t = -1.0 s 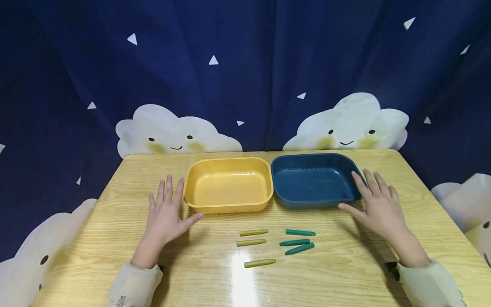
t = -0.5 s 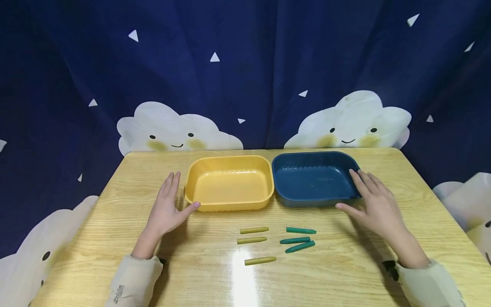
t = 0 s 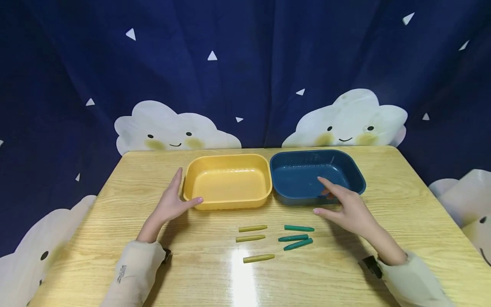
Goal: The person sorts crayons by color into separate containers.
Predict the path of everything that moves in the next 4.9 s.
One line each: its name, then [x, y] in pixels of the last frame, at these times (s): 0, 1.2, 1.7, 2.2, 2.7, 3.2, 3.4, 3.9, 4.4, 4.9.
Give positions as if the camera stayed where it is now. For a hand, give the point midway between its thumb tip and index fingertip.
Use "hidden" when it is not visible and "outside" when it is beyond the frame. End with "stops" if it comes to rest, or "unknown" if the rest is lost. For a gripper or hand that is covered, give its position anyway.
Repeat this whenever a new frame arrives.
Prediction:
yellow crayon: [259, 258] [259, 258] [258, 257] [259, 262] [258, 251] [260, 235] [260, 230] [259, 204] [251, 183] [242, 171]
right hand: [317, 194] [270, 239] [268, 251] [272, 255] [269, 242] [269, 221] [268, 215] [268, 190] [260, 169] [249, 157]

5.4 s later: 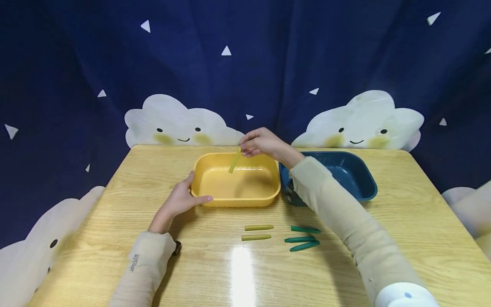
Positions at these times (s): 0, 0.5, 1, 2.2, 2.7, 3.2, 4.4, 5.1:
yellow crayon: [235, 160] [218, 160] [212, 171] [215, 187] stops
right hand: [242, 147] [224, 147] [217, 160] [218, 160] [220, 152] [228, 162] [260, 208] [273, 221]

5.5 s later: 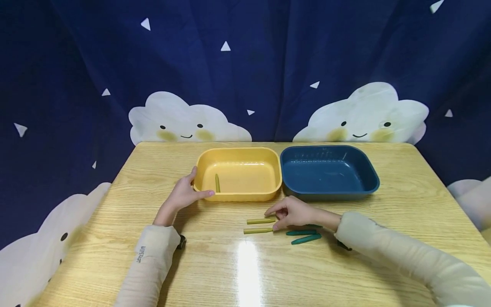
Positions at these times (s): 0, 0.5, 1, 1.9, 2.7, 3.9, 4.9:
yellow crayon: [261, 221] [261, 221] [258, 221] [264, 203] [254, 171] [229, 154] [222, 180]
right hand: [271, 223] [273, 223] [271, 219] [269, 189] [257, 157] [230, 142] [226, 169]

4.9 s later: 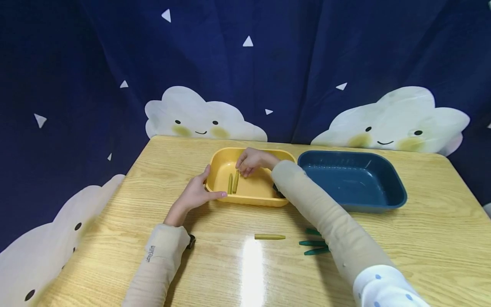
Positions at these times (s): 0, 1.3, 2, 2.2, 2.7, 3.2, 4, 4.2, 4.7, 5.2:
yellow crayon: [270, 236] [270, 236] [270, 236] [270, 236] [270, 236] [270, 236] [270, 237] [270, 235] [275, 227] [275, 209]
right hand: [240, 169] [246, 157] [263, 177] [269, 184] [279, 201] [284, 223] [285, 239] [285, 237] [281, 219] [279, 194]

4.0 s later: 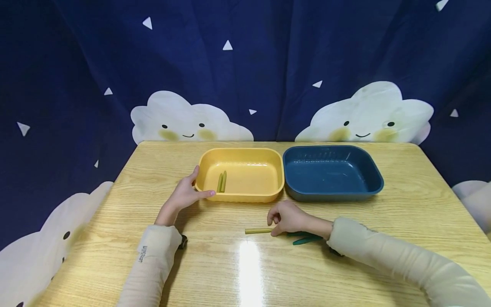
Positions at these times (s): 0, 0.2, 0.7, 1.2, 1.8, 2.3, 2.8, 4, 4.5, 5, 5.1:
yellow crayon: [259, 230] [259, 228] [263, 220] [261, 203] [251, 176] [243, 161] [232, 154] [230, 179] stops
right hand: [273, 231] [272, 229] [268, 212] [264, 188] [254, 161] [245, 147] [235, 142] [234, 165] [236, 153] [248, 161] [253, 163]

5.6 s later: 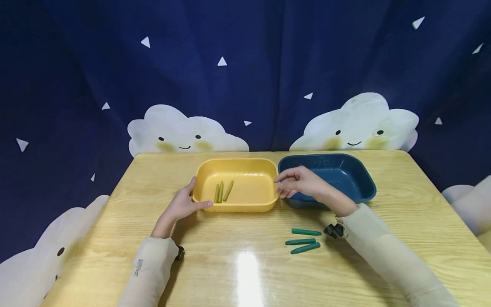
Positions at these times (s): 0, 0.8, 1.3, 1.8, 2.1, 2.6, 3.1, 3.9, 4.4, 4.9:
green crayon: [306, 232] [306, 232] [306, 232] [306, 232] [306, 232] [306, 232] [306, 232] [306, 232] [307, 233] [318, 213]
left hand: [205, 189] [204, 186] [219, 194] [232, 201] [238, 203] [253, 205] [288, 216] [302, 225] [298, 231] [310, 210]
right hand: [278, 183] [335, 191] [362, 188] [368, 180] stops

